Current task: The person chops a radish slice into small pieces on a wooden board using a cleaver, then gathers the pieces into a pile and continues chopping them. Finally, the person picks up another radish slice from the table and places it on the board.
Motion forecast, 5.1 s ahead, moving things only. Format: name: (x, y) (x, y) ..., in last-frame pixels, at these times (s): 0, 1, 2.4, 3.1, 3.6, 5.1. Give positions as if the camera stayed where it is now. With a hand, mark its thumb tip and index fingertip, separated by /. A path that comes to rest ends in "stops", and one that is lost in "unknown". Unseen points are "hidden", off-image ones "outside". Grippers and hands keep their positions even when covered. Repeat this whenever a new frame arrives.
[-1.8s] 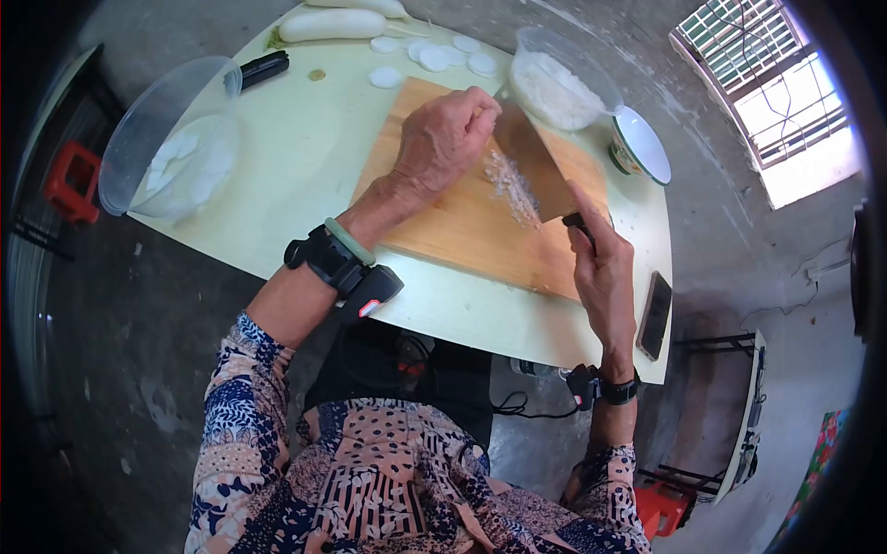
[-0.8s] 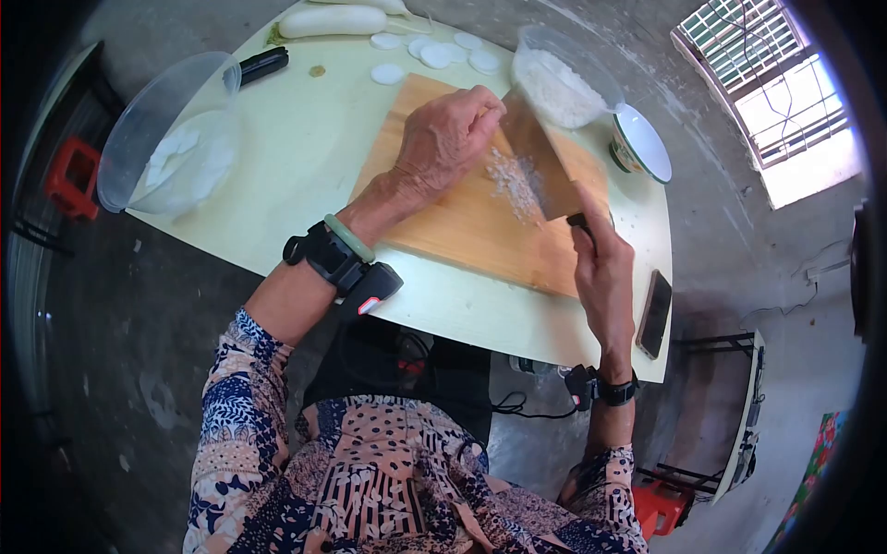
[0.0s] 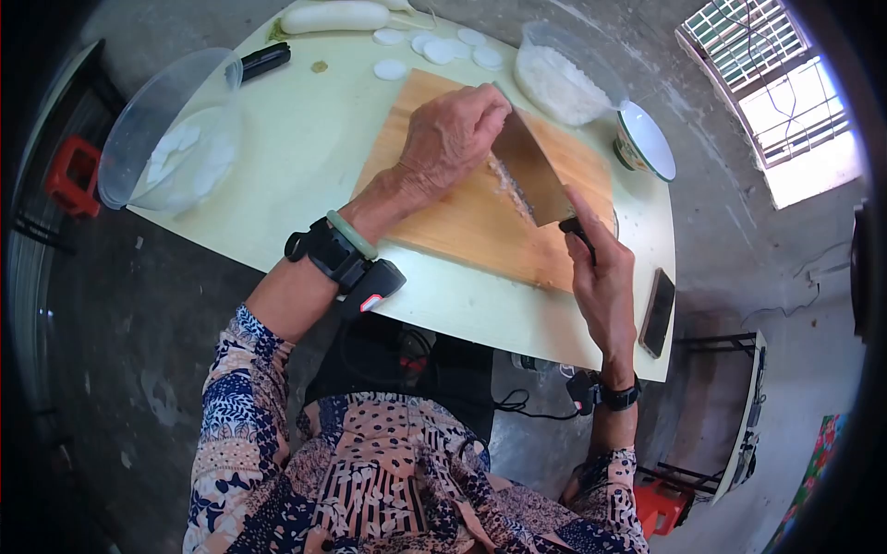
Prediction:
steel cleaver with black handle: (535, 172) (545, 170) (542, 176) (557, 158) (542, 181) (576, 164)
left hand: (501, 112)/(498, 107) (501, 115)/(499, 110) (503, 117)/(501, 114) (491, 87)/(493, 81) (493, 92)/(495, 89) (499, 102)/(501, 98)
right hand: (573, 244)/(570, 188) (584, 240)/(583, 187) (582, 243)/(581, 189) (594, 245)/(597, 190) (584, 255)/(587, 202) (598, 258)/(610, 205)

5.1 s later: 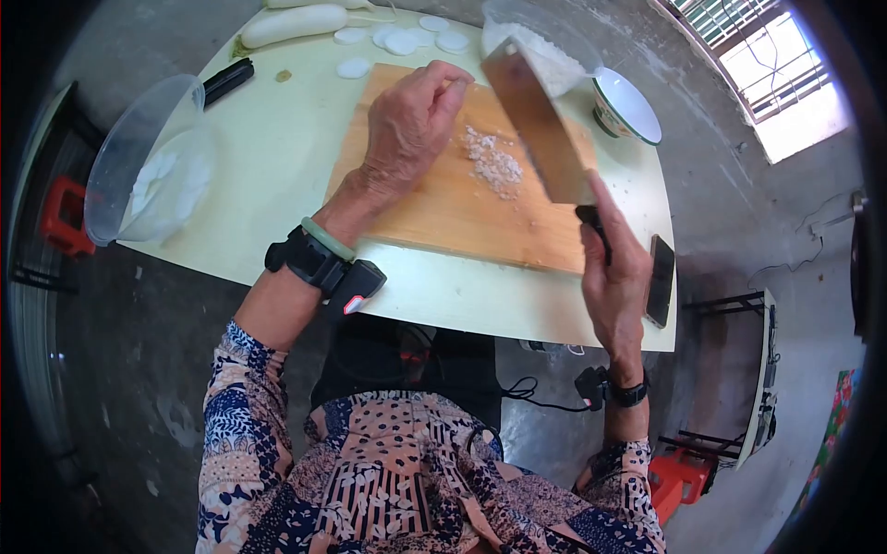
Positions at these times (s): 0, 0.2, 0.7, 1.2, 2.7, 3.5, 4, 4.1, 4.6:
steel cleaver with black handle: (547, 136) (521, 162) (512, 166) (527, 144) (526, 163) (507, 163) (512, 168) (515, 168) (532, 161)
right hand: (584, 231)/(588, 173) (571, 238)/(567, 180) (570, 240)/(564, 182) (571, 228)/(565, 171) (577, 231)/(570, 177) (564, 229)/(552, 174) (564, 239)/(557, 186) (565, 240)/(561, 187) (578, 241)/(586, 190)

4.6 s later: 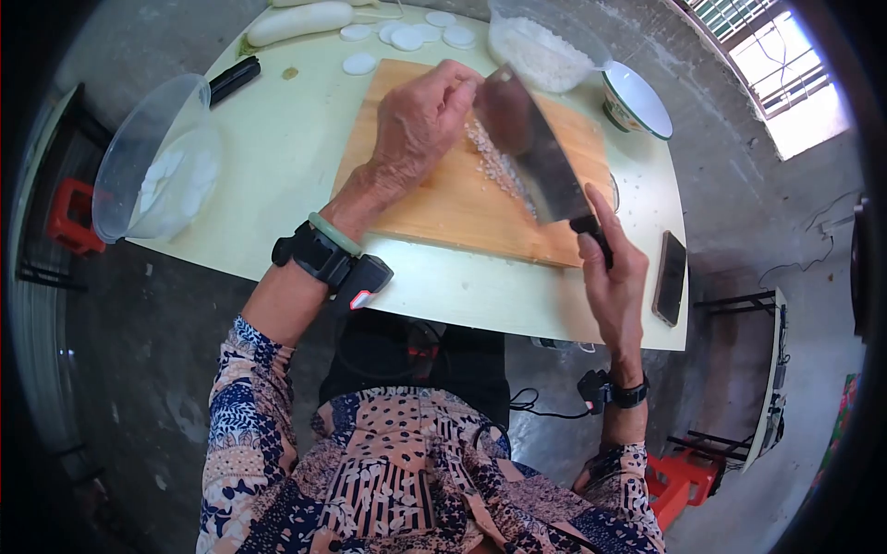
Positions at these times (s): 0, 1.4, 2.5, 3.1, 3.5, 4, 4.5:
steel cleaver with black handle: (539, 157) (598, 203) (505, 105) (499, 112) (514, 96) (546, 98) (533, 103)
pile of chopped radish pieces: (498, 166) (536, 167) (508, 130) stops
left hand: (473, 85)/(474, 78) (524, 174)/(523, 153) (417, 63)/(419, 46) (404, 47)/(399, 32) (384, 35)/(383, 26) (396, 41)/(397, 32) (397, 44)/(401, 36)
right hand: (586, 238)/(593, 186) (616, 270)/(622, 228) (562, 165)/(551, 113) (565, 180)/(550, 123) (577, 176)/(566, 117) (591, 164)/(583, 112) (596, 166)/(584, 120)

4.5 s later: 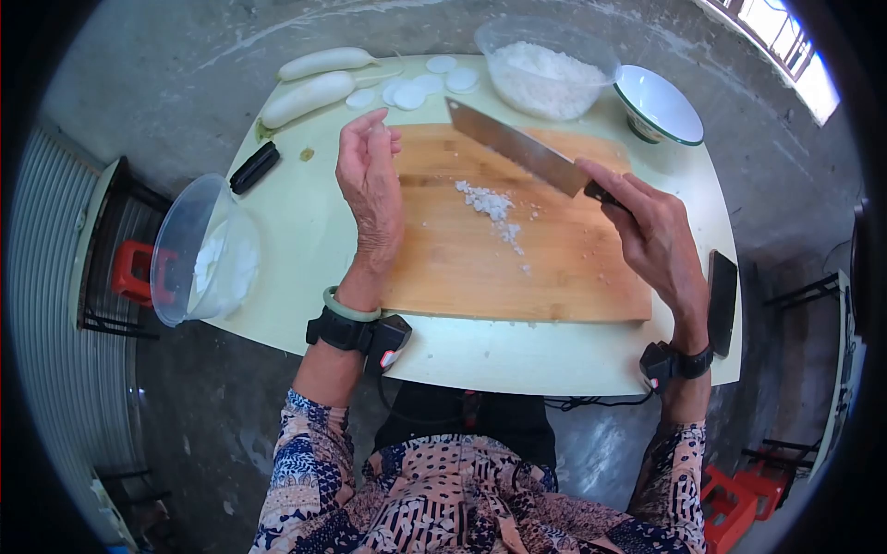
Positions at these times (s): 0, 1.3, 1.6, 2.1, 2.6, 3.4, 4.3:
steel cleaver with black handle: (527, 155) (493, 180) (494, 173) (486, 184) (493, 181) (493, 178) (497, 168)
left hand: (377, 126)/(384, 112) (368, 126)/(371, 110) (360, 125)/(362, 110) (351, 124)/(356, 108) (350, 123)/(355, 108) (360, 122)/(367, 109) (363, 125)/(372, 108)
right hand: (609, 210)/(584, 164) (581, 232)/(549, 183) (580, 231)/(549, 181) (574, 235)/(543, 189) (578, 230)/(547, 185) (585, 228)/(555, 184) (580, 222)/(555, 178)

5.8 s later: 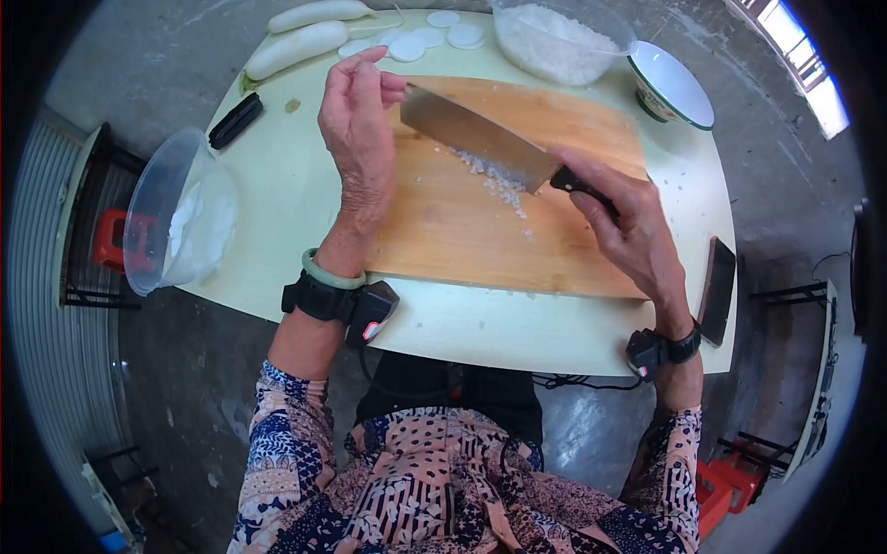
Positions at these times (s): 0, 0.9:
left hand: (367, 64)/(383, 53) (321, 62)/(339, 47)

